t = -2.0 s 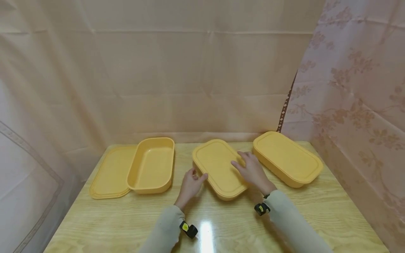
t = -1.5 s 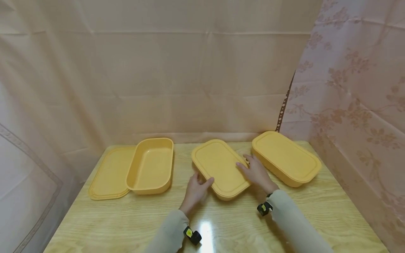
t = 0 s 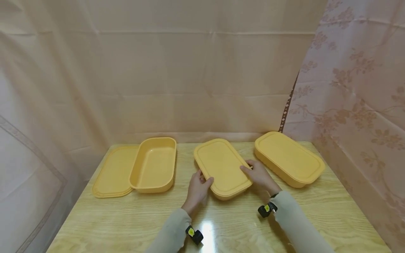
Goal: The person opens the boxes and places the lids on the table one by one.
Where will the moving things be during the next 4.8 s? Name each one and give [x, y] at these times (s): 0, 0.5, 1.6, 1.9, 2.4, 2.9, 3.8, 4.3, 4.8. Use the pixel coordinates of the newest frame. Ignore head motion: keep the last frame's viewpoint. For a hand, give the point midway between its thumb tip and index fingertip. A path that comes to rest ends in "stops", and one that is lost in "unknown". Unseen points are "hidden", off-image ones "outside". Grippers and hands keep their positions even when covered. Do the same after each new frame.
yellow plastic box: [222, 174] [223, 173] [231, 173] [233, 172] [237, 173] stops
yellow plastic lid: [222, 167] [223, 165] [232, 165] [234, 165] [237, 165] stops
left hand: [209, 174] [208, 170] [214, 167] [216, 167] [220, 167] [222, 167] [220, 167] [222, 166] [234, 173]
right hand: [241, 164] [243, 167] [252, 169] [254, 169] [258, 169] stops

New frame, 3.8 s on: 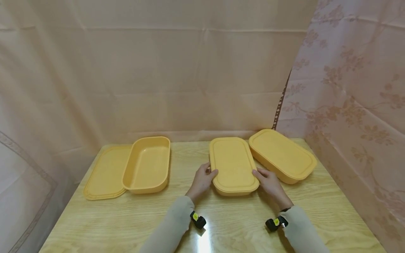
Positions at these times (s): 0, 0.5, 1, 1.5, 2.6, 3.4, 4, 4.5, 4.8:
left hand: [214, 166] [217, 165] [229, 172] [250, 190] [248, 190] [247, 190] [247, 188] [250, 190] [251, 191]
right hand: [254, 168] [253, 168] [253, 169] [253, 169] [254, 169] [252, 180] [250, 183] stops

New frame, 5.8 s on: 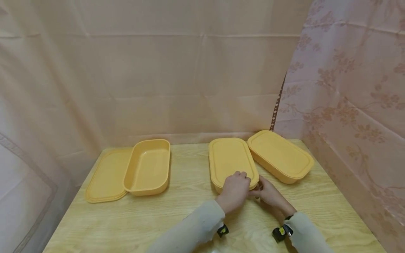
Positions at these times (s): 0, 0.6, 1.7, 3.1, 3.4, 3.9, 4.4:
yellow plastic lid: [232, 163] [233, 160] [229, 156] [222, 150] [219, 148] [216, 146] [214, 146]
left hand: [250, 189] [246, 182] [241, 178] [229, 173] [226, 171] [222, 171] [218, 171]
right hand: [248, 185] [248, 183] [250, 183] [250, 176] stops

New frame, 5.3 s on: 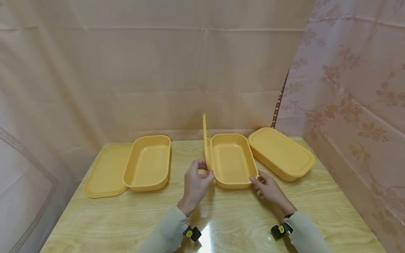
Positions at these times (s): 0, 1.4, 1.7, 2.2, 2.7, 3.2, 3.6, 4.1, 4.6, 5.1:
yellow plastic lid: [208, 145] [206, 155] [207, 155] [208, 155] [207, 155] [206, 156] [205, 156] [204, 156] stops
left hand: [210, 167] [208, 172] [208, 173] [209, 174] [208, 175] [207, 176] [205, 175] [202, 175] [198, 176] [195, 173]

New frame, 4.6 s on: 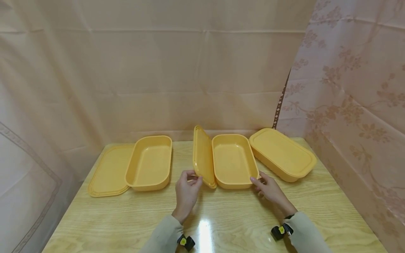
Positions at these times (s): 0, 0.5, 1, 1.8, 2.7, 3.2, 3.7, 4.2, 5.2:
yellow plastic lid: [204, 157] [203, 157] [200, 159] [193, 161] [193, 162] stops
left hand: [199, 176] [196, 173] [193, 178] [185, 185] [185, 187] [185, 190] [184, 192] [189, 190] [198, 184]

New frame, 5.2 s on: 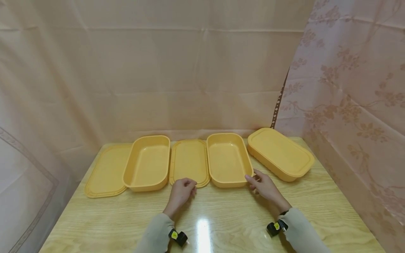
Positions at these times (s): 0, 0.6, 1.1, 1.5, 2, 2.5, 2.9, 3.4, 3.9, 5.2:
left hand: [197, 183] [206, 176] [209, 171] [213, 167] [228, 169] [249, 173] [270, 181] [283, 186] [282, 183] [280, 179]
right hand: [247, 172] [251, 171] [253, 169] [258, 163] [265, 159] [272, 155] [281, 152] [292, 152] [302, 153] [303, 156]

